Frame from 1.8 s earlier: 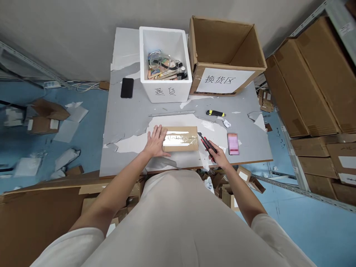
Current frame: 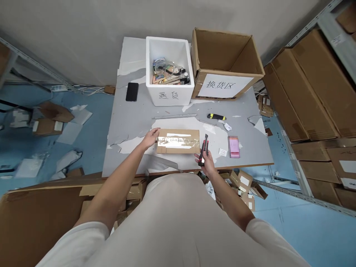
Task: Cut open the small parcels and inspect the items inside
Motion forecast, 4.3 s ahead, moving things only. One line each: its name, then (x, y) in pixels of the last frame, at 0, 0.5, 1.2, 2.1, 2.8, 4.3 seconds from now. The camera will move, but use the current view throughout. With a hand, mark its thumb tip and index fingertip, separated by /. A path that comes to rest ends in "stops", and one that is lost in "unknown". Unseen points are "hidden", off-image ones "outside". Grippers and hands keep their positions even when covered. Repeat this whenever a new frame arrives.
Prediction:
red and black utility knife: (204, 150) (196, 119) (196, 159) (198, 124) (205, 145) (214, 162)
left hand: (160, 130)/(160, 128) (168, 157)/(165, 157) (175, 121)/(175, 117) (157, 148)/(154, 148) (174, 154)/(169, 130) (173, 153)/(168, 131)
right hand: (203, 150)/(203, 149) (192, 121)/(192, 119) (197, 160)/(196, 158) (196, 126)/(197, 124) (204, 150)/(206, 140) (213, 167)/(214, 158)

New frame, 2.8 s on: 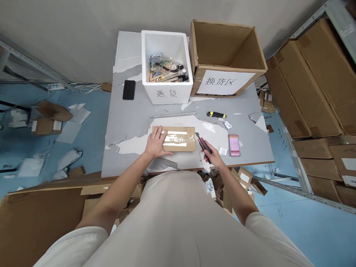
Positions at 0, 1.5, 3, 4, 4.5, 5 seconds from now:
red and black utility knife: (204, 145) (214, 162) (201, 144) (205, 149) (204, 141) (200, 128)
left hand: (173, 154)/(168, 130) (172, 153)/(166, 131) (160, 156)/(160, 150) (159, 159)/(157, 151) (161, 156)/(157, 150) (161, 145)/(155, 140)
right hand: (204, 151)/(205, 140) (213, 168)/(213, 158) (194, 151)/(198, 149) (199, 156)/(201, 149) (197, 147)/(200, 148) (194, 133)/(198, 136)

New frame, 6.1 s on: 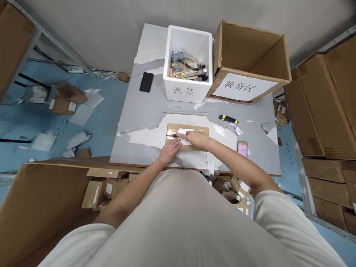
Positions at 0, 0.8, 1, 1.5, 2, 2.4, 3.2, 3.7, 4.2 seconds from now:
red and black utility knife: (182, 136) (224, 142) (225, 143) (217, 148) (217, 147) (218, 152) (215, 150) (209, 119) (213, 140)
left hand: (177, 149)/(183, 145) (178, 150)/(183, 144) (183, 152)/(183, 141) (181, 152)/(180, 127) (182, 152)/(180, 127) (181, 152)/(180, 128) (170, 125)/(170, 122) (175, 154)/(171, 151) (178, 133)/(174, 127)
right hand: (190, 138)/(176, 134) (234, 147)/(221, 139) (227, 150)/(228, 139) (218, 151)/(218, 142) (219, 151)/(218, 142) (220, 157)/(218, 148) (216, 152)/(214, 151) (207, 118)/(209, 119) (212, 142)/(212, 141)

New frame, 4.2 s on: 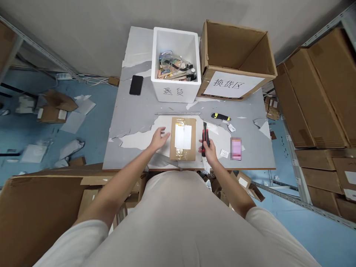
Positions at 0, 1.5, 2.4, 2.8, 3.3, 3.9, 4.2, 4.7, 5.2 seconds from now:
red and black utility knife: (205, 139) (206, 147) (208, 144) (207, 146) (207, 145) (217, 156) (205, 144) (204, 131) (207, 140)
left hand: (169, 134)/(166, 129) (176, 152)/(172, 128) unknown
right hand: (204, 141)/(205, 140) (206, 149)/(208, 140) (208, 147)/(209, 139) (207, 148)/(208, 139) (209, 150)/(206, 140) (216, 162)/(215, 155) (199, 153)/(203, 147) (197, 137)/(202, 138) (201, 145)/(204, 144)

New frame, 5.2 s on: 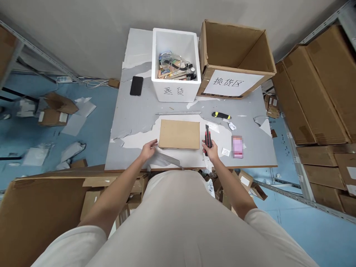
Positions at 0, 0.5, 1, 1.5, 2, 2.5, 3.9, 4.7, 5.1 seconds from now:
small taped cardboard parcel: (180, 134) (181, 134) (180, 142) (180, 144) (181, 145) (180, 145) (182, 147) (182, 147) (181, 137)
red and black utility knife: (208, 138) (206, 140) (205, 131) (176, 143) (173, 144) (211, 145) (212, 156) (215, 157) (207, 134)
left hand: (158, 145)/(158, 139) (161, 147)/(162, 146) (158, 138)/(158, 147) (169, 158)/(173, 153) (168, 159)/(173, 153) (167, 158)/(172, 153) (175, 160)/(175, 134) (171, 140)/(165, 127) (162, 136)/(161, 134)
right hand: (202, 144)/(205, 142) (199, 146)/(204, 145) (200, 137)/(205, 139) (186, 148)/(176, 140) (183, 147)/(171, 143) (224, 147)/(207, 144) (215, 162)/(213, 153) (215, 163)/(213, 160) (207, 135)/(206, 135)

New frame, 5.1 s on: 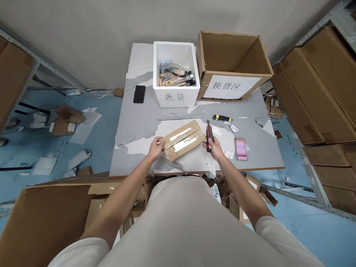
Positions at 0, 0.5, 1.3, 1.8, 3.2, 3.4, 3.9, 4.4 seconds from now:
red and black utility knife: (209, 136) (203, 118) (201, 147) (209, 127) (221, 143) (212, 144) (203, 145) (203, 145)
left hand: (165, 140)/(164, 139) (172, 151)/(170, 151) (179, 119)/(179, 117) (164, 143)/(160, 138) (182, 151)/(174, 129) (182, 152)/(174, 133) (173, 153)/(178, 146) (174, 155)/(178, 146)
right hand: (209, 138)/(209, 137) (200, 120)/(202, 120) (202, 154)/(202, 154) (210, 133)/(207, 131) (223, 151)/(223, 145) (212, 154)/(214, 147) (188, 137)/(186, 126) (187, 124)/(185, 122)

